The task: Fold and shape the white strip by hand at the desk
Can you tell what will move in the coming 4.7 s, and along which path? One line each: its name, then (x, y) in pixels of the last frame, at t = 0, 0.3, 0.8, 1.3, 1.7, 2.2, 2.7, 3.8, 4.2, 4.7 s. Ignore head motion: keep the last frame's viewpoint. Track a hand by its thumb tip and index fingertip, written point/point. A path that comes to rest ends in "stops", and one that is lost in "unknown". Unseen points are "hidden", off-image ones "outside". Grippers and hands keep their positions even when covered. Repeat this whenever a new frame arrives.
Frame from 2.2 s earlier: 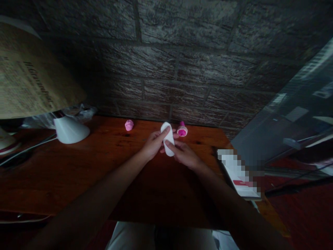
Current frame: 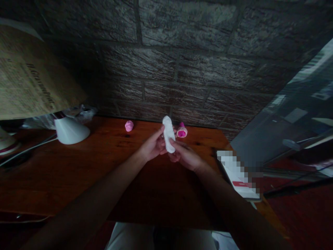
white oblong strip: (169, 135) (169, 135) (169, 133) (170, 134) (169, 135) (168, 138) (169, 138) (173, 139) (170, 138) (172, 142)
left hand: (166, 125)/(176, 128) (168, 126)/(176, 132) (171, 131)/(170, 130) (172, 133)/(171, 131) (172, 133)/(170, 131) (172, 135)/(170, 133) (172, 135)/(170, 132) (175, 137)/(175, 134) (175, 135)/(175, 135) (176, 138)/(176, 136)
right hand: (169, 140)/(167, 149) (168, 140)/(165, 149) (172, 135)/(171, 142) (173, 136)/(173, 137) (173, 137)/(172, 137) (172, 139)/(173, 138) (174, 137)/(173, 137) (176, 133)/(176, 138) (177, 135)/(175, 136) (176, 138)/(171, 133)

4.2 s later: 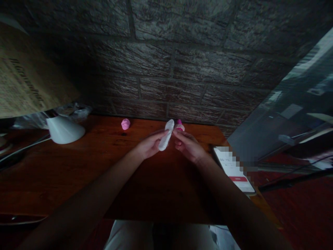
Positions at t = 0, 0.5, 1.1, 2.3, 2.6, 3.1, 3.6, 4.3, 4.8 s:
right hand: (174, 132)/(172, 133) (172, 135)/(168, 130) (170, 138)/(166, 129) (176, 128)/(170, 133) (180, 124)/(174, 130) (181, 124)/(176, 130) (171, 132)/(171, 133) (167, 135)/(168, 134) (167, 138)/(166, 137)

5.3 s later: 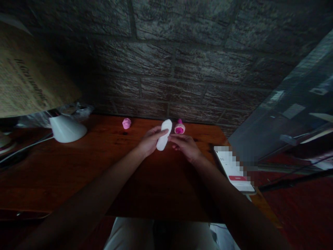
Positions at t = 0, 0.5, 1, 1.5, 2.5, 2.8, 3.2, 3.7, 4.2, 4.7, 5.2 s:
left hand: (170, 131)/(168, 129) (170, 133)/(167, 132) (171, 133)/(168, 131) (171, 133)/(168, 131) (171, 131)/(168, 133) (172, 132)/(169, 133) (171, 131)/(168, 132) (169, 128)/(167, 130) (169, 129)/(166, 129) (168, 129)/(165, 129) (164, 125)/(161, 127)

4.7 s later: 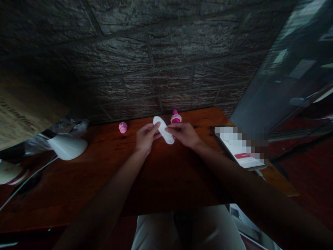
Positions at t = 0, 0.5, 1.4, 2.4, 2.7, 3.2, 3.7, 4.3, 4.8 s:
white oblong strip: (163, 130) (161, 127) (161, 127) (157, 126) (159, 126) (158, 128) (158, 129) (163, 130) (164, 131)
left hand: (162, 123)/(159, 125) (157, 121)/(155, 124) (156, 120)/(156, 120) (152, 118)/(156, 119) (158, 122)/(156, 119) (159, 123)/(156, 122) (159, 121)/(159, 121) (165, 128)/(164, 127) (167, 130)/(164, 129)

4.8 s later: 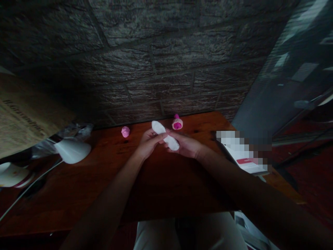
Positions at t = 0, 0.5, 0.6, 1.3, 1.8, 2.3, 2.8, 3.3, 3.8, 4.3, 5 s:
white oblong strip: (165, 136) (161, 130) (160, 130) (158, 128) (159, 127) (161, 125) (158, 123) (165, 128) (170, 124) (174, 120) (173, 120)
left hand: (168, 134)/(165, 133) (163, 128)/(162, 129) (163, 127)/(162, 130) (164, 128)/(166, 134) (166, 129)/(168, 134) (167, 130)/(170, 136) (167, 130)/(169, 132) (172, 136)/(174, 136) (172, 135)/(174, 137) (171, 132)/(175, 137) (168, 130)/(172, 133)
right hand: (165, 129)/(161, 136) (165, 128)/(162, 138) (166, 127)/(163, 138) (162, 135)/(160, 145) (162, 132)/(161, 143) (164, 130)/(161, 143) (160, 136)/(158, 147) (170, 125)/(170, 132) (167, 129)/(168, 135) (171, 123)/(171, 128) (170, 124)/(170, 128)

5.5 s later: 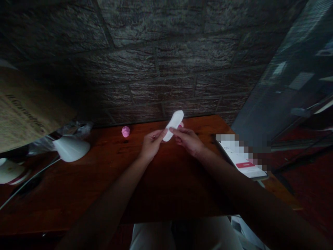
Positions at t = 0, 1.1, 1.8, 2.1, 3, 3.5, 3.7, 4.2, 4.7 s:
white oblong strip: (173, 126) (174, 131) (173, 136) (173, 137) (171, 139) (172, 141) (172, 141) stops
left hand: (168, 131)/(170, 132) (171, 134)/(171, 135) (172, 134)/(173, 135) (172, 135)/(173, 135) (172, 133)/(172, 134) (173, 135)/(174, 136) (173, 136)/(175, 136) (174, 136)/(175, 138) (174, 136)/(176, 139)
right hand: (169, 129)/(170, 132) (170, 127)/(171, 130) (169, 129)/(173, 132) (169, 130)/(173, 133) (171, 127)/(171, 131) (171, 126)/(170, 131) (170, 126)/(170, 131) (174, 122)/(168, 129) (176, 120)/(168, 129)

